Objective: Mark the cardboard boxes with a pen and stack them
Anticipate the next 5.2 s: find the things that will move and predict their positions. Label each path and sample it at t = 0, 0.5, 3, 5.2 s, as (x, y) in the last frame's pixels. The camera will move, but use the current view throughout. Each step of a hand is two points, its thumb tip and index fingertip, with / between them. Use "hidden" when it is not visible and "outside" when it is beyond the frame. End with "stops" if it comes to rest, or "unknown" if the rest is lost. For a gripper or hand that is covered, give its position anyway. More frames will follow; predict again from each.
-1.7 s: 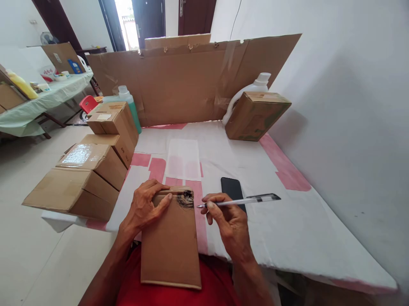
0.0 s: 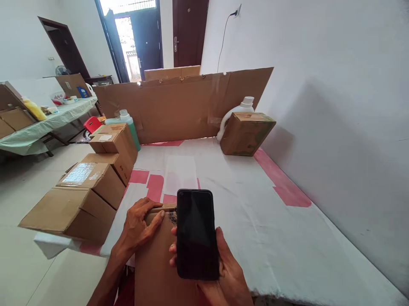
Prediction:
small plain cardboard box with scribbled corner: (157, 259) (149, 266) (159, 242) (139, 154)
black smartphone: (197, 234) (180, 253) (235, 219) (235, 219)
left hand: (162, 211)/(165, 210) (160, 211)/(163, 208) (124, 244)/(140, 229) (242, 132)/(230, 130)
right hand: (217, 224)/(182, 223) (194, 240)/(168, 240) (182, 272)/(181, 240) (270, 135)/(258, 138)

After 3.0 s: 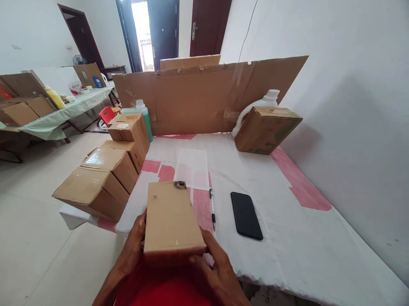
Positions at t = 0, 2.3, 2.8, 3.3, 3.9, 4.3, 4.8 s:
small plain cardboard box with scribbled corner: (173, 223) (155, 142) stops
cardboard box with green print: (267, 130) (282, 110) (220, 131) (182, 169) (157, 169) (172, 147) (199, 157)
left hand: (140, 220)/(154, 210) (264, 126)/(249, 124) (185, 143)/(189, 144) (155, 177)/(165, 180) (140, 179)/(146, 169) (168, 173)/(157, 153) (180, 161)/(179, 149)
right hand: (193, 250)/(192, 224) (296, 130)/(280, 133) (207, 182)/(216, 162) (181, 204)/(174, 183) (181, 147)/(178, 146) (205, 137)/(205, 137) (235, 181)/(227, 181)

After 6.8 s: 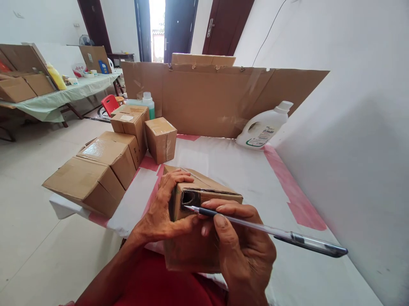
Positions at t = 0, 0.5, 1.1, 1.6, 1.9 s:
cardboard box with green print: (198, 225) (199, 227) (203, 228) (202, 229) (204, 231)
clear pen with black grip: (265, 229) (293, 231) hidden hidden hidden
left hand: (200, 217)/(193, 182) (196, 218)/(193, 183) (193, 211)/(190, 180) stops
right hand: (219, 214)/(219, 213) (240, 208)/(242, 206) (205, 218)/(208, 223) (234, 225)/(250, 226) (242, 222)/(240, 219)

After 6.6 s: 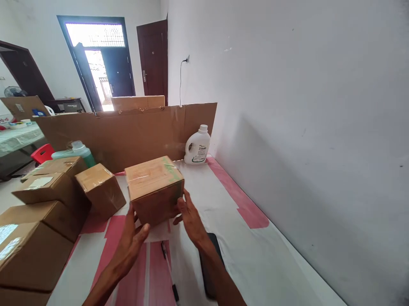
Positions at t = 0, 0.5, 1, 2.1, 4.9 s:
small plain cardboard box with scribbled corner: (101, 190) (101, 190) (101, 190) (113, 207) outside
cardboard box with green print: (155, 190) (211, 161) (211, 155) (206, 160) (206, 160)
left hand: (146, 221)/(135, 200) (212, 178)/(193, 163) (211, 169)/(194, 158) (118, 245)/(105, 229) outside/(93, 304)

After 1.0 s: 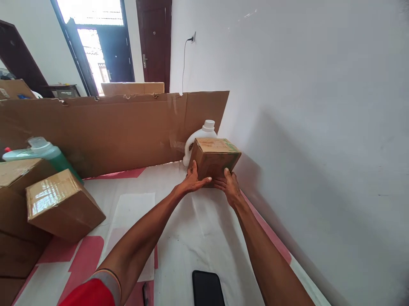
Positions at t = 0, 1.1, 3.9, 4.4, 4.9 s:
small plain cardboard box with scribbled corner: (64, 207) (73, 236) hidden hidden hidden
cardboard box with green print: (214, 160) (207, 167) stops
left hand: (214, 179)/(192, 162) (73, 298)/(58, 268) unknown
right hand: (224, 167)/(222, 168) (96, 234)/(93, 229) unknown

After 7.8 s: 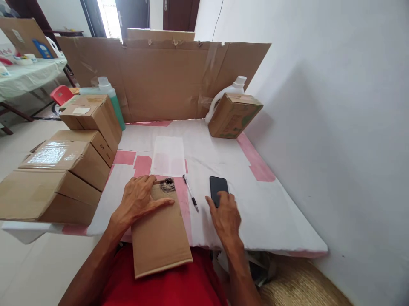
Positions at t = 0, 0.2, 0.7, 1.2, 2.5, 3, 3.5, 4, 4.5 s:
small plain cardboard box with scribbled corner: (160, 229) (163, 231) (162, 233) (145, 241) (147, 236) (151, 235) (162, 228) (162, 218) (161, 215)
black smartphone: (219, 190) (220, 193) (223, 195) (176, 252) (181, 238) (188, 228) (214, 206) (217, 209) (217, 209)
left hand: (173, 200)/(158, 186) (177, 202)/(162, 189) (175, 202)/(159, 189) (159, 195)/(156, 193) (159, 194)/(154, 192) (164, 195)/(153, 190) (170, 195)/(156, 184) (135, 186)/(132, 172) (121, 218)/(132, 206)
right hand: (209, 197)/(214, 196) (215, 202)/(229, 202) (221, 196)/(216, 192) (185, 223)/(153, 243) (196, 223)/(163, 234) (204, 215)/(174, 216) (220, 196)/(222, 212) (221, 204)/(221, 202) (184, 225)/(178, 209)

